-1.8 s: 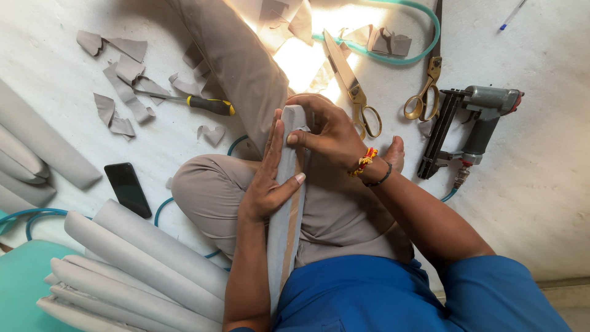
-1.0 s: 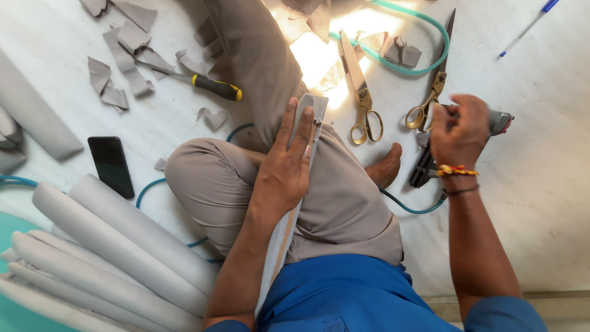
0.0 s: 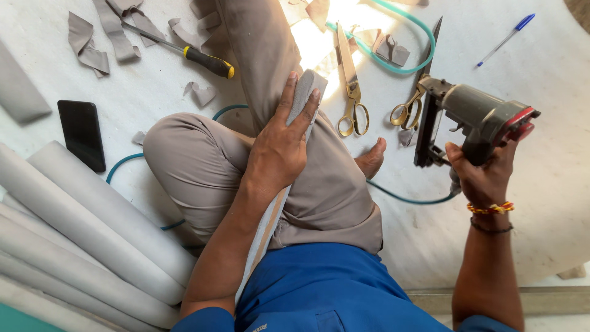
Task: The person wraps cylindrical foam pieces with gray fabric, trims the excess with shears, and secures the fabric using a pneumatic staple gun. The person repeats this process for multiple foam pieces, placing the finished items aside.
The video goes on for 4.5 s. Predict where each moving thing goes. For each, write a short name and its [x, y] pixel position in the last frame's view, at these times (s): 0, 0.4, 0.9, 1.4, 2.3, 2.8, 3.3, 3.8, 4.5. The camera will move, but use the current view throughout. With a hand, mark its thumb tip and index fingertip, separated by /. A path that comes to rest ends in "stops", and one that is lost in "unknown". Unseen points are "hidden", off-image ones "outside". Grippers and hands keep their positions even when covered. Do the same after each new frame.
gray fabric-wrapped foam panel: [279, 189] [276, 192] [274, 193] [276, 193] [274, 193] [265, 195] [272, 186] [278, 162] [281, 160]
pneumatic staple gun: [470, 120] [377, 127] [364, 129] [384, 110] [369, 132] [362, 146] [360, 151] [370, 146] [381, 129]
left hand: [301, 133]/[319, 90] [297, 134]/[316, 92] [300, 132]/[319, 95] [301, 130]/[322, 94] [311, 142]/[274, 78] [297, 174]/[274, 108] [297, 165]/[280, 115] [285, 157]/[299, 121] [288, 161]/[304, 126]
right hand: [447, 151]/[465, 146] [384, 158]/[385, 121] [381, 158]/[376, 125] [391, 148]/[396, 131] [379, 168]/[379, 144] [368, 177]/[364, 146] [368, 175]/[361, 137] [372, 175]/[368, 144] [376, 164]/[379, 147]

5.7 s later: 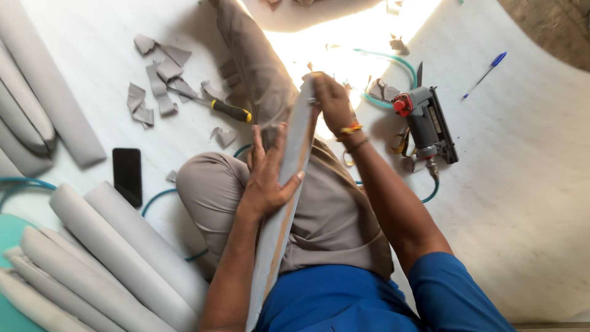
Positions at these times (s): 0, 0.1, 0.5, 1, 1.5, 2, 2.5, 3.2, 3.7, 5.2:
gray fabric-wrapped foam panel: [284, 203] [279, 197] [280, 184] [275, 174] [275, 175] [276, 171] [275, 162] [274, 179] [266, 184] [273, 158]
pneumatic staple gun: [426, 124] [426, 124] [426, 124] [426, 124] [417, 106] [439, 103] [353, 140] [363, 140] [349, 154] [350, 136]
left hand: [302, 177]/[279, 126] [297, 170]/[272, 122] [281, 159]/[269, 121] [290, 156]/[277, 117] [289, 155]/[288, 121] [289, 156]/[291, 123] [284, 154]/[288, 121] [295, 168]/[260, 121] [293, 175]/[261, 128] [282, 169]/[288, 134]
right hand: [318, 78]/[311, 80] [304, 72]/[300, 88] [296, 63]/[296, 89] [296, 61]/[296, 87] [380, 90]/[398, 94] [414, 123]/[434, 106] [344, 169]/[346, 155] [353, 169]/[359, 156] [338, 178]/[334, 148] [353, 161]/[358, 149]

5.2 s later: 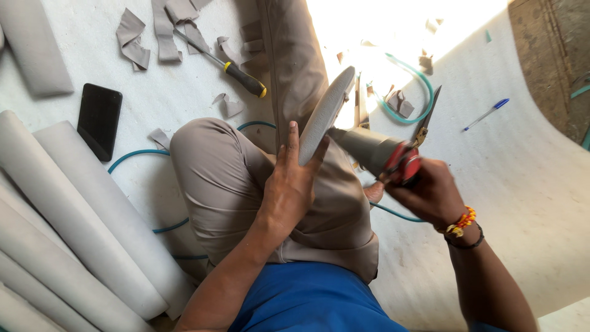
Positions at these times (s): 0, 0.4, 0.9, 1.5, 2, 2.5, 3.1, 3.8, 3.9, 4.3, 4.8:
gray fabric-wrapped foam panel: [304, 157] [312, 195] [317, 189] [308, 193] [333, 200] [283, 139] [239, 98] [240, 103] [247, 101] [271, 90] [351, 41]
pneumatic staple gun: [380, 155] [440, 144] [433, 136] [426, 142] stops
left hand: [307, 170]/[331, 137] [336, 217]/[347, 173] [317, 219]/[298, 171] [320, 220]/[303, 177] [310, 249]/[312, 203] [255, 166]/[288, 150] [204, 84]/[250, 77] [205, 92]/[247, 80] [209, 89]/[258, 83] [239, 84]/[268, 79] [282, 31]/outside
right hand: [387, 183]/[396, 173] [430, 158]/[451, 146] [426, 152]/[446, 138] [401, 102]/[389, 105] [443, 81]/[418, 111] [379, 21]/[365, 4] [268, 132]/[268, 106] [265, 184]/[263, 140] [276, 178]/[273, 136] [334, 147]/[316, 118] [488, 58]/[436, 54]

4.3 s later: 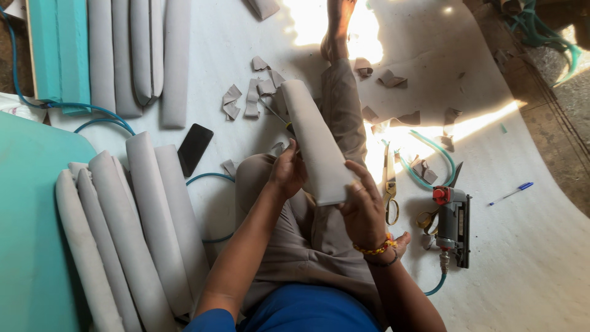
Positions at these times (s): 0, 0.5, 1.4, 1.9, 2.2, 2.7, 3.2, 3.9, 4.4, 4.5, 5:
gray fabric-wrapped foam panel: [315, 143] [378, 115] [338, 184] [350, 175] [355, 171] [355, 173] [363, 173] [364, 168] [357, 173] [355, 173] [348, 175]
pneumatic staple gun: [452, 221] [452, 221] [452, 221] [452, 221] [452, 221] [452, 221] [452, 221] [452, 221] [455, 202] [468, 203] [383, 210]
left hand: [292, 140]/[313, 140] [329, 108]/[347, 69] [325, 173]/[336, 155] [342, 185]/[345, 158] [348, 197]/[350, 159] [334, 204]/[342, 157] [345, 210]/[349, 163] [342, 197]/[363, 171] [338, 199]/[362, 172] [336, 199]/[360, 171] [333, 198]/[361, 175]
right hand: [358, 185]/[346, 163] [483, 133]/[442, 128] [396, 99]/[388, 102] [395, 101]/[388, 105] [396, 102]/[391, 99] [399, 101]/[405, 106] [398, 104]/[400, 107] [420, 141]/[421, 143] [443, 207]/[464, 204] [455, 210]/[476, 206] [396, 234]/[397, 218]

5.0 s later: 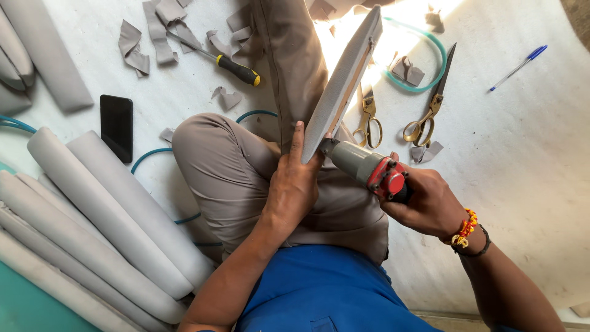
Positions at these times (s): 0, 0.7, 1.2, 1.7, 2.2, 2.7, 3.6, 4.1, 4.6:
gray fabric-wrapped foam panel: [318, 136] [319, 142] [316, 145] [318, 143] [318, 138] [316, 135] [335, 135] [352, 147] [333, 86]
pneumatic staple gun: [367, 168] [399, 149] [370, 171] [365, 172] [389, 165] [360, 168] [469, 102] [461, 102] [479, 138]
left hand: [308, 166]/[333, 136] [320, 174]/[327, 137] [313, 197]/[299, 144] [309, 191]/[303, 142] [308, 179]/[315, 143] [301, 181]/[321, 149] [321, 208]/[321, 162] [312, 205]/[346, 182] [327, 172]/[287, 119]
right hand: [383, 202]/[383, 182] [404, 183]/[411, 170] [383, 204]/[380, 180] [379, 202]/[373, 170] [393, 206]/[392, 194] [373, 206]/[376, 192] [450, 118]/[478, 99] [450, 97]/[463, 83] [389, 12]/[372, 8]

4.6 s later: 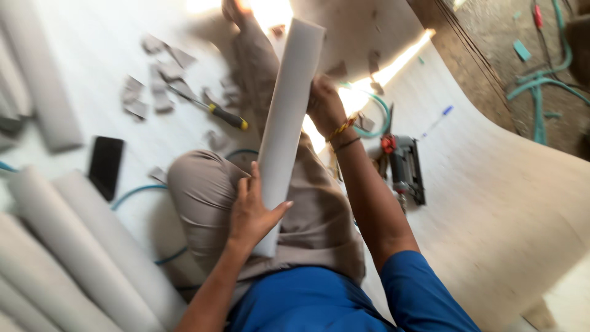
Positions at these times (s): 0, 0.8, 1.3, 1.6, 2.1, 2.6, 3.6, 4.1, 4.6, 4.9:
gray fabric-wrapped foam panel: [284, 134] [274, 139] [275, 139] [275, 138] [269, 138] [288, 162] [289, 221] [294, 213] [292, 210] [294, 208]
left hand: [288, 206]/[248, 163] [270, 162]/[264, 143] [254, 161]/[269, 149] [247, 161]/[270, 155] [247, 165]/[277, 168] [246, 229]/[278, 208] [312, 196]/[305, 144] [310, 176]/[311, 145] [323, 196]/[315, 140] [309, 192]/[313, 132]
right hand: [317, 81]/[306, 80] [296, 169]/[291, 151] [296, 169]/[293, 142] [292, 170]/[289, 141] [276, 180]/[275, 151] [341, 93]/[350, 71] [337, 129]/[314, 135] stops

